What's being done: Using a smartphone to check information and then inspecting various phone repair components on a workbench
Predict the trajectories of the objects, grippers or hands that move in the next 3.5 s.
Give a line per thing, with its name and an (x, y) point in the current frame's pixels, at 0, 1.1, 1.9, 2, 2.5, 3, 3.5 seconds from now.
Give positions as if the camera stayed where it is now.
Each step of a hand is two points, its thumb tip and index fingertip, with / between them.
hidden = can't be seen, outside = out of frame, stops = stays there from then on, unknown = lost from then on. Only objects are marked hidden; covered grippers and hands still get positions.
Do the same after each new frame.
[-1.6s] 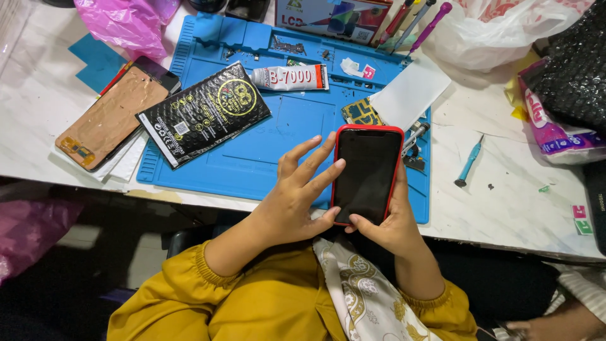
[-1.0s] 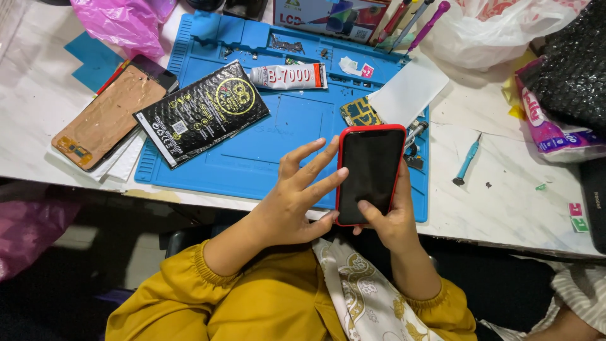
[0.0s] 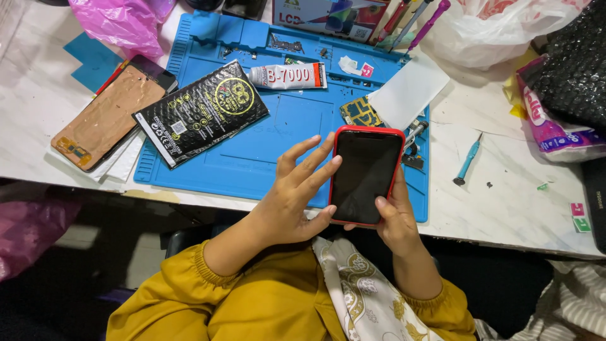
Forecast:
right hand: (380, 201)/(396, 155) (368, 217)/(389, 156) (361, 224)/(387, 160) (361, 224)/(387, 160) (360, 220)/(387, 156) (362, 221)/(389, 158) (366, 217)/(391, 154)

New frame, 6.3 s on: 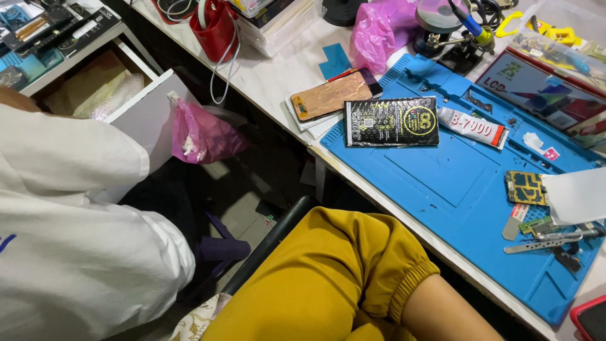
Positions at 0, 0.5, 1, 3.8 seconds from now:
smartphone in red case: hidden hidden outside (430, 201)

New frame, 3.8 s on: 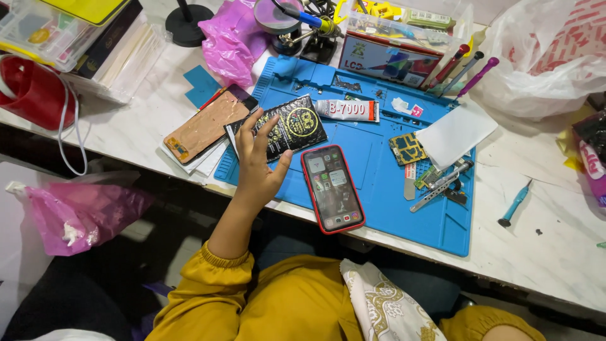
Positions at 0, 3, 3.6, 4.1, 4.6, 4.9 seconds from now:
black screen protector package: (279, 130) (279, 130) (288, 131) (287, 131) (301, 129) (292, 116)
left hand: (289, 151)/(278, 118) (298, 147)/(293, 119) (300, 153)/(287, 112) (299, 159)/(281, 110) (267, 138)/(285, 119) (271, 140)/(266, 136)

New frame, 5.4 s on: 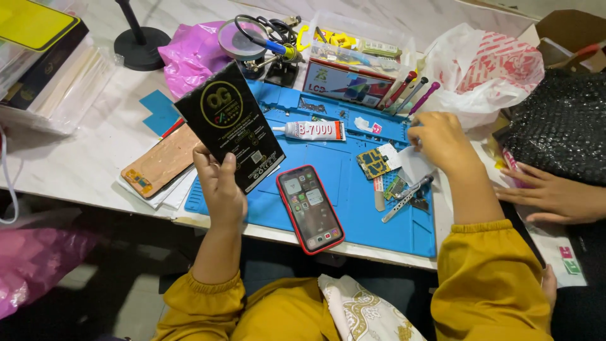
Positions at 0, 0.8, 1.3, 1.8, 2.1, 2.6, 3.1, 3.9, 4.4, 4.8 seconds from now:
black screen protector package: (230, 126) (289, 205) (275, 111) (267, 104) (267, 105) (265, 107) (255, 106) (191, 113) (183, 112) (205, 109)
translucent white sleeve: (417, 163) (282, 144) (249, 136) (241, 133) (242, 133) (240, 133) (233, 134) (184, 141) (179, 143) (188, 135)
B-7000 glue tube: (313, 131) (313, 131) (313, 131) (313, 131) (313, 131) (313, 131) (313, 131) (305, 129) (325, 95) (337, 112)
metal tweezers: (406, 199) (406, 199) (406, 199) (406, 199) (406, 199) (400, 200) (397, 194) (386, 127) stops
left hand: (227, 153)/(215, 150) (260, 166)/(241, 130) (254, 155)/(197, 119) (244, 154)/(187, 125) (246, 154)/(190, 125) (243, 155)/(185, 126) (236, 156)/(177, 130) (196, 164)/(122, 159) (195, 162)/(123, 161) (210, 156)/(131, 156)
right hand: (419, 146)/(414, 144) (297, 139)/(301, 130) (424, 136)/(421, 126) (420, 156)/(420, 157) (422, 161)/(419, 154) (417, 195)/(404, 185) (413, 200)/(415, 196) (322, 142)/(312, 115) (335, 110)/(329, 88) (295, 196)/(290, 149)

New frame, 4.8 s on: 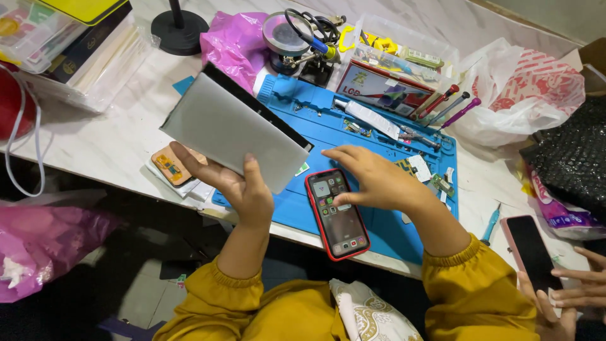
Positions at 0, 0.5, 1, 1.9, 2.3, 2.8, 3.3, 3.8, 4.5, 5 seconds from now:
smartphone in red case: (337, 215) (333, 213) (365, 203) (375, 203) stops
black screen protector package: (258, 106) (220, 105) (261, 116) (268, 109) (330, 174) (337, 175) stops
translucent white sleeve: (234, 131) (225, 137) (234, 142) (248, 132) (314, 156) (308, 160) stops
green and pink sticker strip: (302, 169) (302, 169) hidden hidden (422, 190) (331, 200) outside outside stops
copper-backed phone screen: (174, 163) (174, 163) (174, 163) (174, 163) (174, 163) (174, 163) (174, 163) (232, 140) (184, 135) (226, 149)
stack of white papers: (192, 189) (192, 189) (192, 189) (192, 189) (192, 189) (192, 189) (192, 189) (192, 189) (192, 189) (210, 190)
left hand: (250, 154)/(175, 147) (236, 163)/(164, 165) (249, 161)/(174, 151) (257, 155)/(181, 137) (308, 168)/(300, 126) (325, 202)/(332, 187) outside (227, 162)/(206, 112) (186, 154)/(164, 102) (231, 164)/(199, 108)
right hand: (330, 202)/(327, 153) (318, 251)/(331, 193) (359, 229)/(373, 176) (313, 155)/(312, 145) (420, 188)/(424, 182) (392, 229)/(399, 216) (415, 223)/(419, 218) (415, 227)/(418, 221) (412, 231)/(414, 225) (410, 232)/(410, 225)

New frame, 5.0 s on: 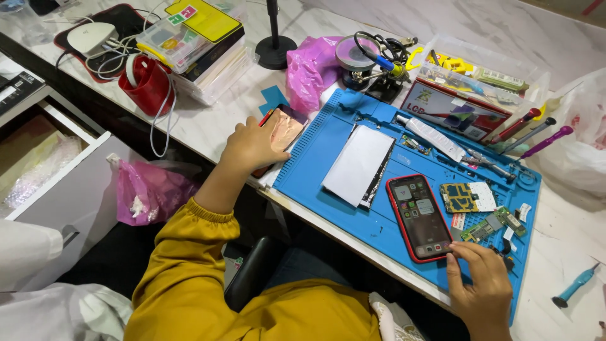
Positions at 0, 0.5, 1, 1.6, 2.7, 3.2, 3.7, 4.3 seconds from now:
copper-backed phone screen: (281, 133) (242, 116) (247, 98) (265, 90) (267, 99) (258, 98) (271, 110) (275, 131)
stack of white papers: (270, 174) (231, 164) (250, 145) hidden (259, 139) (251, 139) (256, 155) (261, 173)
blue plastic film: (273, 99) (273, 99) (273, 99) hidden hidden hidden (250, 94) (247, 85)
left hand: (291, 157)/(277, 109) (250, 144)/(231, 90) (266, 117)/(241, 74) (303, 112)/(269, 77) (280, 129)/(271, 80) (268, 123)/(255, 73) (278, 134)/(270, 80) (283, 146)/(277, 100)
right hand: (452, 255)/(453, 248) (449, 256)/(448, 247) (445, 248)/(446, 242) (443, 243)/(442, 239) (440, 249)/(441, 241) stops

